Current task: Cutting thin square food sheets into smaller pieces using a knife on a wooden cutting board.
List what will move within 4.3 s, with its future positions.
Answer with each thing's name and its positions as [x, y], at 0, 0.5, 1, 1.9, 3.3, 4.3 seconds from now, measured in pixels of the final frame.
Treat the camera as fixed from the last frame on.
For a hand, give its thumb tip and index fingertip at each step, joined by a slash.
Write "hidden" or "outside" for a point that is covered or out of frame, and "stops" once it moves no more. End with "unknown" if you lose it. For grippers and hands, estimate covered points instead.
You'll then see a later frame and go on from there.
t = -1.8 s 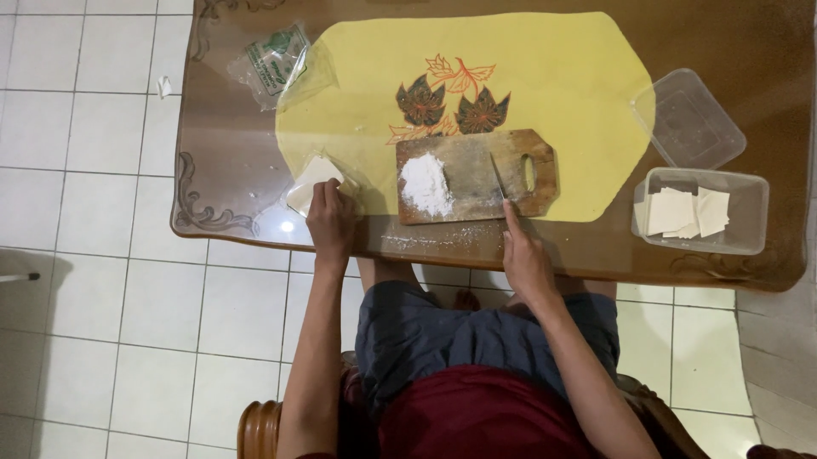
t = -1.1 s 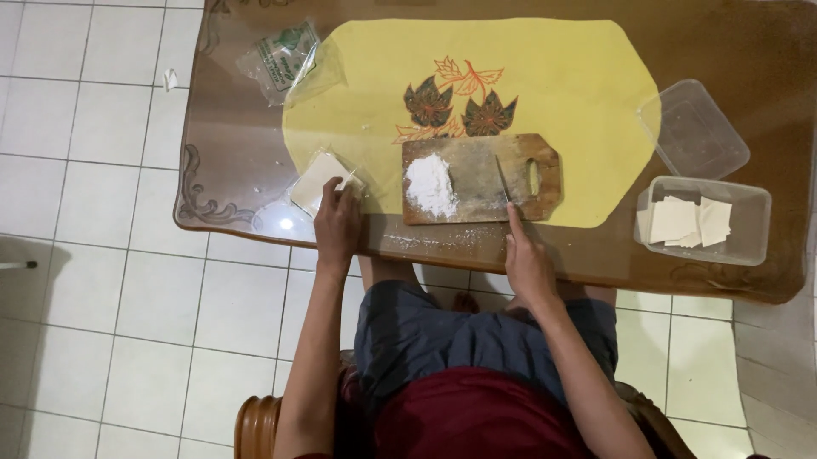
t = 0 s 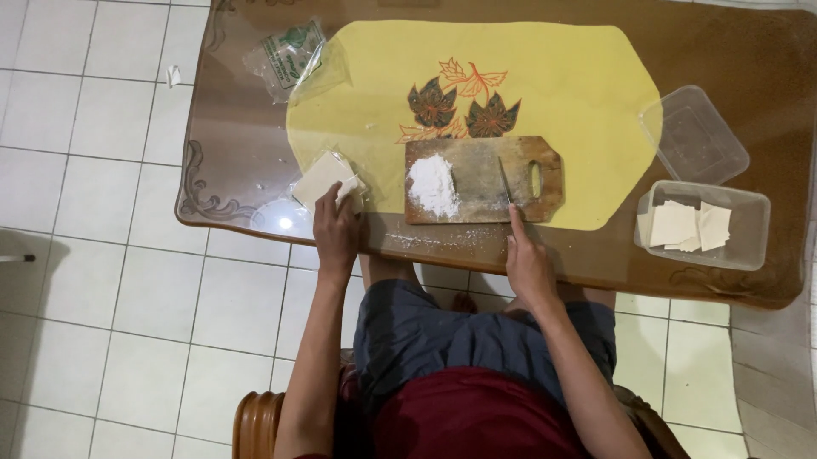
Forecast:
small dark-handled knife: [508, 193] [509, 193] [509, 194] [509, 195] [528, 185] [450, 217]
thin square pastry sheets: [325, 181] [327, 183] [344, 202] [426, 196] [457, 197] [448, 197]
left hand: [358, 203]/[350, 200] [352, 205]/[353, 203] [363, 220]/[370, 218] [408, 189]/[412, 176] [458, 198]/[461, 180] [453, 217]/[450, 194]
right hand: [513, 242]/[511, 207] [512, 243]/[510, 208] [514, 243]/[511, 208] [514, 242]/[512, 207] [533, 224]/[534, 184] [479, 253]/[458, 227]

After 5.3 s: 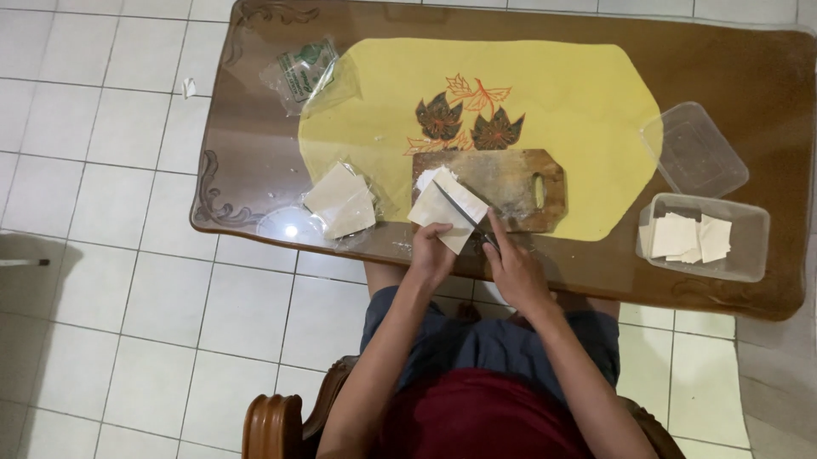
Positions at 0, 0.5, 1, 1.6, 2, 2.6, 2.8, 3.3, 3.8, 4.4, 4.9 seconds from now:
small dark-handled knife: [468, 218] [461, 228] [464, 227] [467, 225] [456, 233] [467, 228] [462, 231] [469, 223] [471, 219] [463, 227] [456, 231]
left hand: [456, 224]/[454, 202] [460, 219]/[469, 198] [456, 224]/[465, 208] [453, 226]/[455, 207] [451, 223]/[462, 203] [451, 219]/[461, 202] [452, 217]/[463, 202] [450, 222]/[455, 205] [449, 223]/[454, 206] [456, 196]/[463, 182] [459, 209]/[464, 185]
right hand: [489, 243]/[489, 209] [477, 252]/[483, 215] [480, 249]/[485, 215] [484, 246]/[490, 214] [471, 255]/[480, 222] [479, 248]/[498, 215] [476, 253]/[495, 220] [480, 244]/[502, 213] [484, 241]/[504, 213] [479, 249]/[495, 218] [476, 253]/[491, 220]

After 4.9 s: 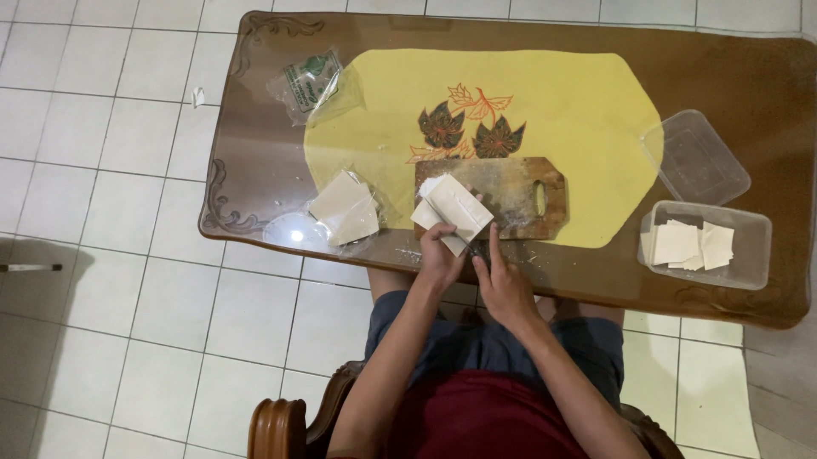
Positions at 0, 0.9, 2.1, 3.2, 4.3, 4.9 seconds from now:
left hand: [462, 215]/[467, 191] [454, 226]/[462, 210] [459, 216]/[465, 196] stops

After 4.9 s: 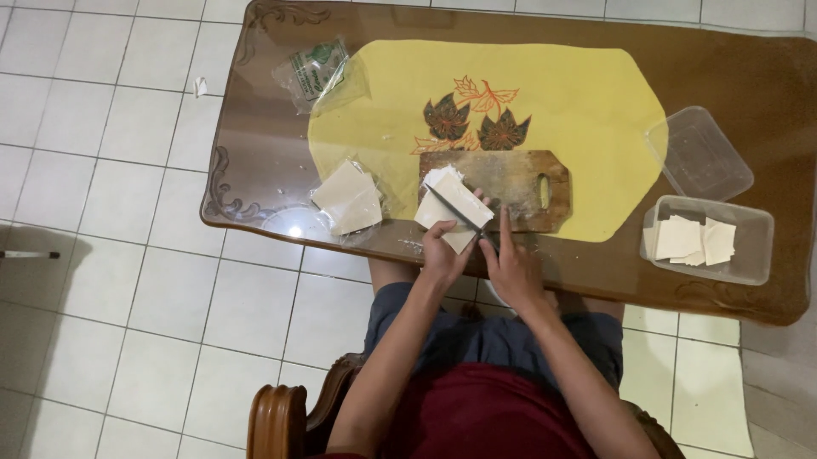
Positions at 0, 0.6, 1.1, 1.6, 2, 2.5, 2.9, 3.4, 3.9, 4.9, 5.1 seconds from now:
small dark-handled knife: [466, 221] [477, 215] [474, 222] [482, 214] [465, 227] [455, 229] [458, 225] [455, 228] [464, 219] stops
left hand: [461, 207]/[468, 191] [459, 209]/[466, 193] [461, 214]/[467, 189] [459, 212]/[466, 195] [461, 225]/[464, 210] [462, 218]/[469, 210] [458, 227]/[468, 218] [460, 227]/[467, 214] [460, 224]/[463, 208] stops
right hand: [481, 243]/[502, 207] [491, 236]/[512, 203] [493, 243]/[511, 207] [498, 236]/[516, 204] [480, 246]/[495, 213] [473, 248]/[485, 211] [475, 245]/[471, 214] [469, 249]/[465, 217] [481, 239]/[481, 209] stops

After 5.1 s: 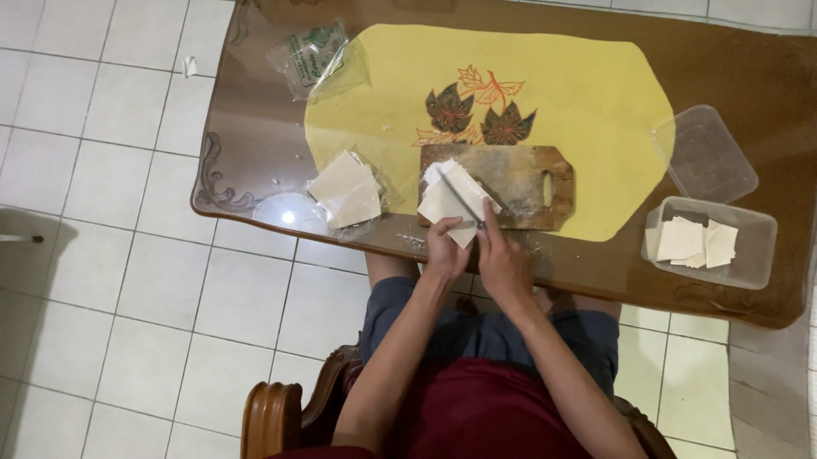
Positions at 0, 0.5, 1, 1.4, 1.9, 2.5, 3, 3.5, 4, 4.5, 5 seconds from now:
small dark-handled knife: [470, 210] [475, 208] [461, 217] [467, 222] [473, 223] [466, 225] [475, 218] [481, 215] [481, 212] [486, 208] [488, 210]
left hand: [464, 217]/[465, 198] [463, 214]/[465, 195] [462, 219]/[468, 202] [460, 210]/[467, 191] [459, 213]/[465, 192] [462, 209]/[470, 190] [459, 212]/[463, 192] [458, 212]/[461, 193] [453, 217]/[456, 199] [452, 224]/[455, 210] [452, 226]/[455, 213]
right hand: [484, 232]/[488, 200] [486, 230]/[491, 199] [473, 243]/[481, 206] [482, 242]/[502, 206] [483, 243]/[501, 208] [480, 246]/[500, 209] [490, 240]/[512, 201] [496, 230]/[517, 197] [496, 228]/[519, 196] [499, 225]/[524, 193] [500, 234]/[524, 200]

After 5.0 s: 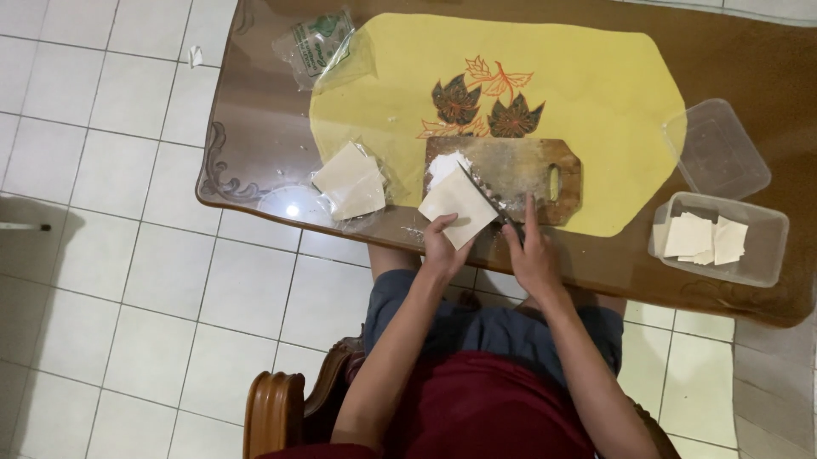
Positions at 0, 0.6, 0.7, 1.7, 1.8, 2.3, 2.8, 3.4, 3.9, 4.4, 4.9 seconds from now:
small dark-handled knife: [492, 201] [492, 210] [495, 201] [492, 203] [477, 210] [501, 201] [485, 216] [490, 208] [502, 206] [497, 210] [505, 211]
left hand: [456, 218]/[459, 205] [464, 213]/[466, 201] [466, 215]/[468, 201] [477, 200]/[482, 185] [478, 197]/[486, 182] [470, 203]/[478, 189] [472, 201]/[479, 184] [471, 203]/[480, 192] [467, 207]/[478, 197] stops
right hand: [504, 226]/[529, 192] [501, 230]/[525, 197] [504, 226]/[532, 191] [497, 228]/[521, 189] [491, 237]/[508, 201] [507, 223]/[528, 191] [496, 232]/[512, 198] [500, 225]/[518, 189] [511, 219]/[534, 189] stops

